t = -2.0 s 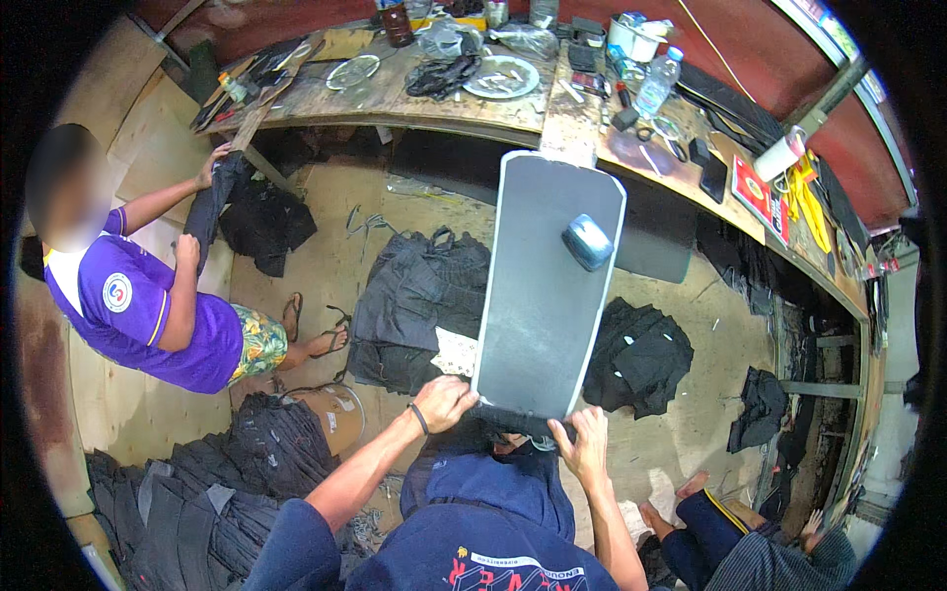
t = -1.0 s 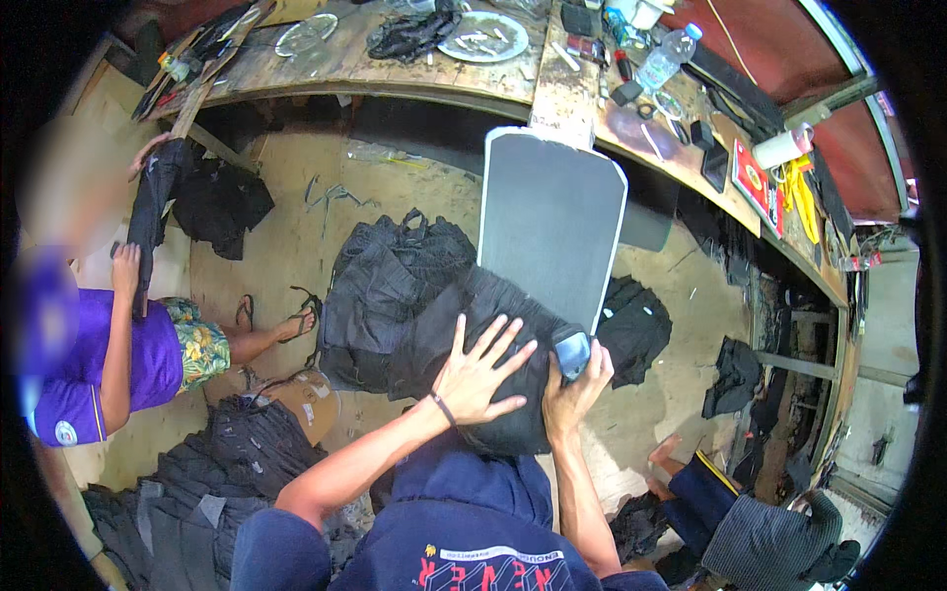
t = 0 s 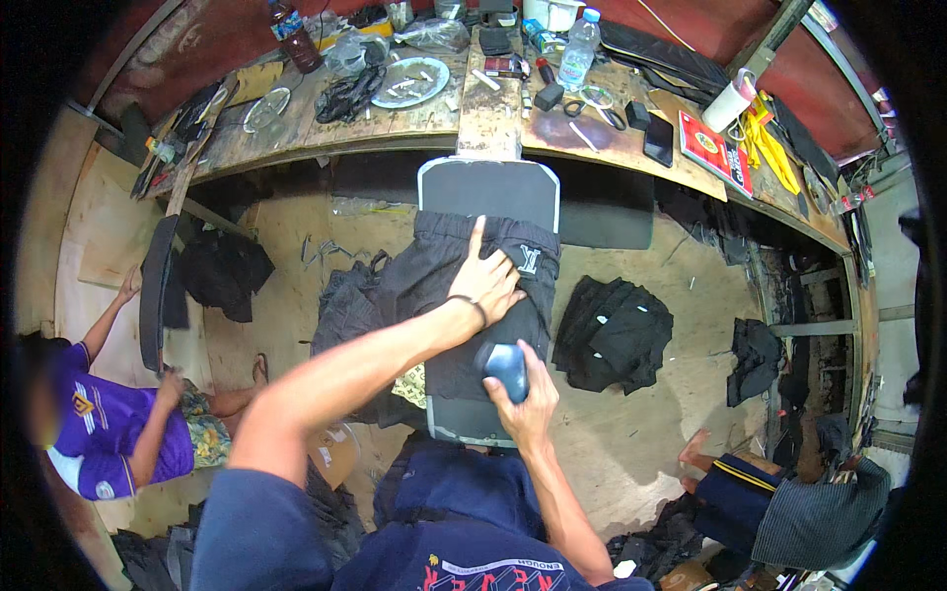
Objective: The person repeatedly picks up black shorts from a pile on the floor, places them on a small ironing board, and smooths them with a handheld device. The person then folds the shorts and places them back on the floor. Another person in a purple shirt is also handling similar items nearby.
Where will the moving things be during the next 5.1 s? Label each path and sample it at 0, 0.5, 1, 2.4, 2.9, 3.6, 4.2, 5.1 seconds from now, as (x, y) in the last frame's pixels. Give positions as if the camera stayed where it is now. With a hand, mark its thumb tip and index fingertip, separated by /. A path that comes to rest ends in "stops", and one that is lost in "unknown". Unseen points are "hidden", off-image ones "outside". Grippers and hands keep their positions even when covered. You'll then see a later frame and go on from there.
blue handheld smoothing block: (505, 369) (480, 378) (474, 372) (491, 326) (555, 236) (494, 344) (463, 369) (567, 389)
black shorts with patterned pocket: (473, 303) (484, 311) (482, 308) (496, 357) (495, 282) (501, 290) (509, 281) (498, 374)
left hand: (525, 294)/(514, 274) (532, 290)/(519, 258) (530, 285)/(515, 261) (474, 372)/(442, 331) (522, 256)/(476, 184) (526, 252)/(495, 181) (532, 253)/(508, 183) (439, 402)/(449, 412)
right hand: (485, 380)/(521, 349) (465, 389)/(484, 357) (458, 384)/(465, 349) (441, 339)/(485, 305) (521, 250)/(555, 214) (484, 358)/(494, 327) (452, 369)/(460, 336) (539, 387)/(554, 393)

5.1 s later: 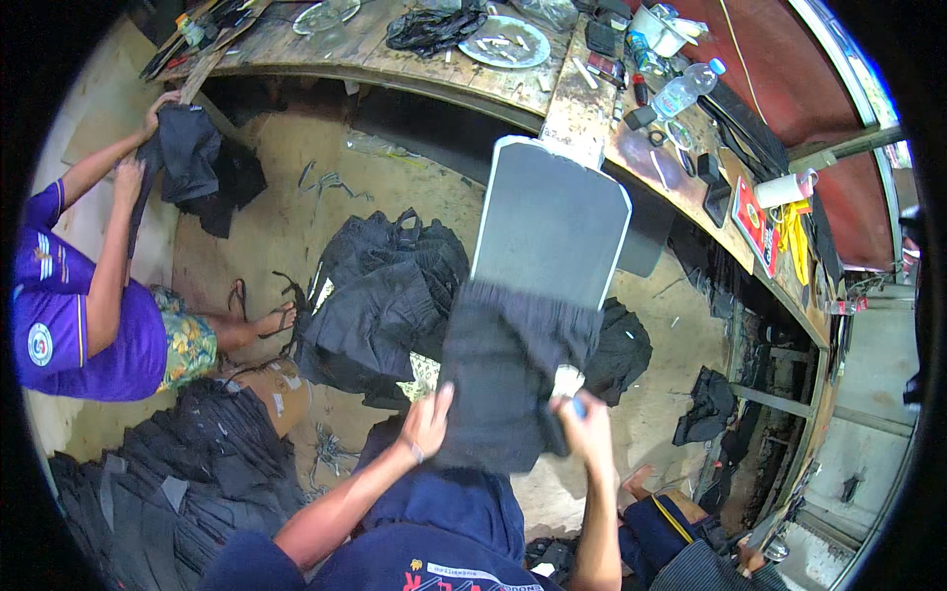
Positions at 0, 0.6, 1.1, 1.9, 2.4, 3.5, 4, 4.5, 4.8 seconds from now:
blue handheld smoothing block: (574, 408) (526, 470) (636, 331) (470, 398) (498, 389) (583, 302) (599, 266) (596, 265) (611, 272)
black shorts with patterned pocket: (511, 377) (461, 397) (502, 319) (508, 327) (505, 332) (519, 323) (528, 305) (527, 310) (531, 302)
left hand: (442, 393)/(444, 401) (405, 398)/(395, 396) (563, 326)/(592, 253) (571, 327)/(602, 262) (570, 316)/(598, 250) (506, 278)/(473, 263) (543, 293)/(529, 241) (544, 286)/(507, 280) (548, 268)/(518, 244)
right hand: (553, 403)/(560, 409) (509, 456)/(553, 415) (601, 325)/(613, 327) (457, 403)/(484, 381) (480, 410)/(507, 391) (553, 296)/(603, 284) (573, 261)/(607, 258) (570, 259)/(603, 258) (585, 274)/(619, 269)

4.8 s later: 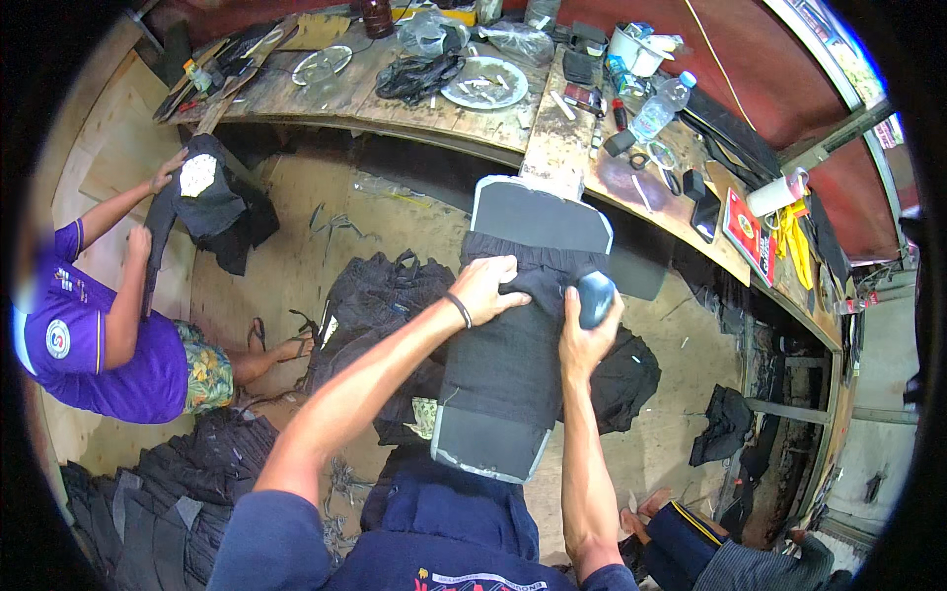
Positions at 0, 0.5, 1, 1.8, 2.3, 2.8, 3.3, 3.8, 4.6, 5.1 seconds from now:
blue handheld smoothing block: (593, 298) (496, 348) (496, 411) hidden hidden (518, 501) (473, 499) (495, 505) (539, 513) (560, 468)
black shorts with patterned pocket: (513, 332) (539, 343) (527, 352) (481, 396) (623, 451) (618, 375) stops
black shorts with patterned pocket: hidden hidden hidden (370, 349) (370, 349) (370, 349) (377, 364) (395, 428) (442, 484) (467, 461)
left hand: (533, 299)/(504, 278) (540, 308)/(539, 226) (542, 301)/(519, 208) (447, 411)/(442, 388) (585, 492)/(570, 456) (409, 382)/(419, 355) (383, 350)/(390, 338) (410, 484)/(419, 472) (474, 501)/(475, 495) (462, 415)/(428, 396)
right hand: (567, 303)/(603, 295) (481, 371)/(502, 338) (481, 415)/(496, 378) (545, 419)/(536, 419) (650, 482)/(646, 489) (522, 484)/(530, 474) (472, 497)/(474, 482) (408, 489)/(421, 486) (521, 503)/(533, 477) (549, 434)/(558, 431)

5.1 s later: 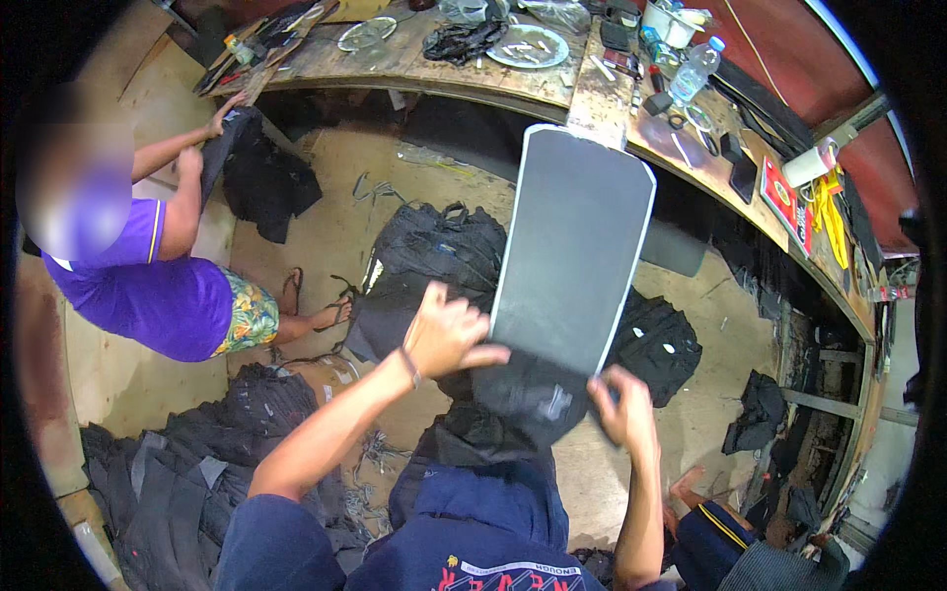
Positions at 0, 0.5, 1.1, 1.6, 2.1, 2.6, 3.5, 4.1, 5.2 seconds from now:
blue handheld smoothing block: (604, 418) (616, 354) (626, 327) (525, 323) (519, 312) (579, 246) (466, 276) (658, 147) (552, 264)
black shorts with patterned pocket: (511, 402) (542, 327) (550, 275) (565, 259) (562, 260) (556, 263) (547, 329) (584, 232) (585, 221)
left hand: (508, 352)/(475, 331) (591, 317)/(601, 265) (592, 241)/(586, 225) (607, 240)/(601, 197) (609, 232)/(594, 198) (608, 227)/(592, 191) (457, 331)/(453, 317) (600, 202)/(559, 127) (624, 199)/(614, 133)
right hand: (595, 380)/(603, 380) (592, 337)/(618, 328) (610, 296)/(628, 316) (520, 345)/(546, 301) (506, 311)/(525, 274) (545, 279)/(569, 248) (440, 290)/(476, 253) (639, 144)/(666, 146) (545, 275)/(562, 255)

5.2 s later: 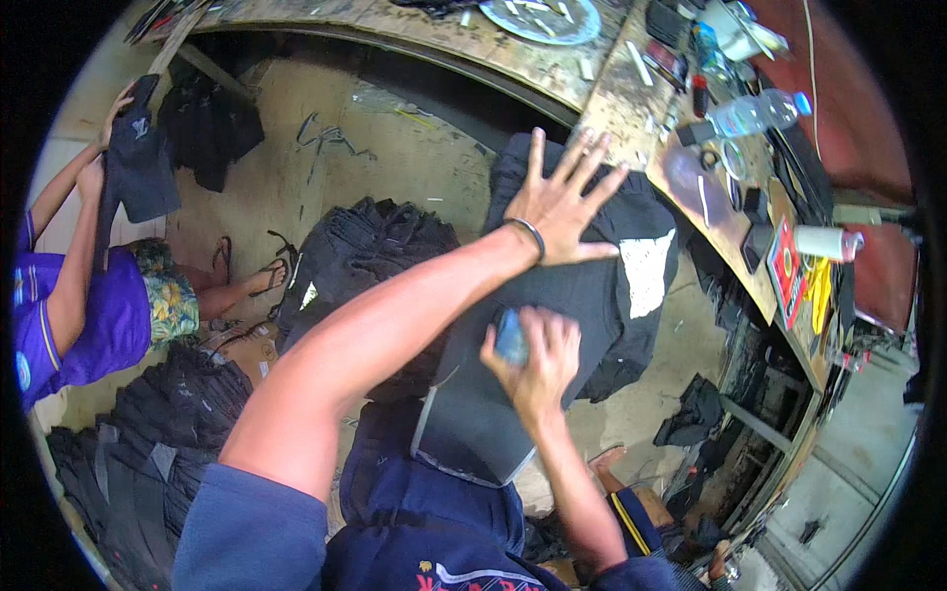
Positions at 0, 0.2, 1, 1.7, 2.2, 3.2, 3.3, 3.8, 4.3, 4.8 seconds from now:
blue handheld smoothing block: (511, 338) (495, 358) (611, 339) (502, 483) (493, 368) (497, 421) (490, 426) (519, 387) (558, 415) (633, 275)
black shorts with patterned pocket: (562, 288) (561, 288) (548, 276) (444, 402) (519, 309) (505, 336) (504, 336) (482, 399) (476, 424) (520, 325)
left hand: (618, 256)/(633, 170) (616, 262)/(657, 203) (540, 217)/(490, 163) (446, 446)/(475, 418) (572, 351)/(641, 288) (571, 338)/(634, 271) (575, 341)/(639, 271) (420, 386)/(419, 364) (476, 386)/(434, 337) (545, 298)/(547, 255)
right hand: (500, 348)/(525, 333) (470, 360)/(493, 336) (616, 301)/(612, 318) (505, 461)/(524, 449) (463, 350)/(509, 337) (466, 422)/(498, 407) (475, 429)/(506, 418) (500, 385)/(542, 375) (519, 412)/(569, 408) (598, 268)/(648, 262)

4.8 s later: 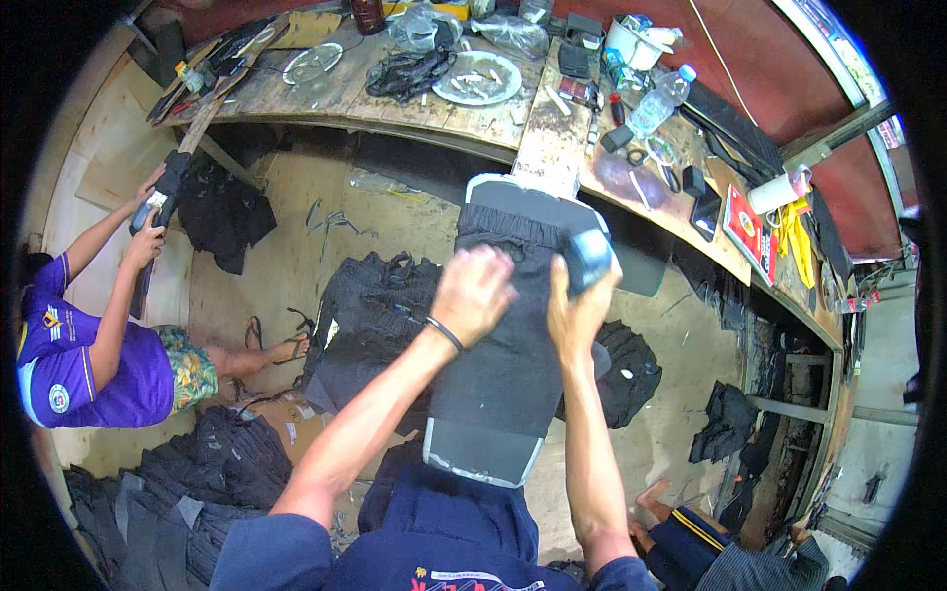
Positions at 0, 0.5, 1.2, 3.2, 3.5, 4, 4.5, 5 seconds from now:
blue handheld smoothing block: (586, 259) (596, 277) (475, 410) (535, 507) (496, 525) (569, 482) (586, 411) (581, 374)
black shorts with patterned pocket: (506, 325) (508, 320) (525, 333) (612, 384) stops
black shorts with patterned pocket: (370, 325) (370, 325) (370, 325) (372, 363) (382, 398) (460, 456) (479, 413) (505, 329)
left hand: (519, 293)/(512, 258) (525, 304)/(504, 292) (545, 289)/(520, 195) (418, 352)/(417, 324) (426, 463)/(421, 443) (459, 406)/(427, 395) (470, 313)/(439, 301) (552, 334)/(560, 275)
right hand: (555, 259)/(597, 245) (571, 285)/(608, 269) (464, 404)/(478, 371) (547, 483)/(566, 473) (489, 516)/(492, 492) (547, 456)/(557, 461) (562, 372)/(576, 374) (558, 350)/(576, 368)

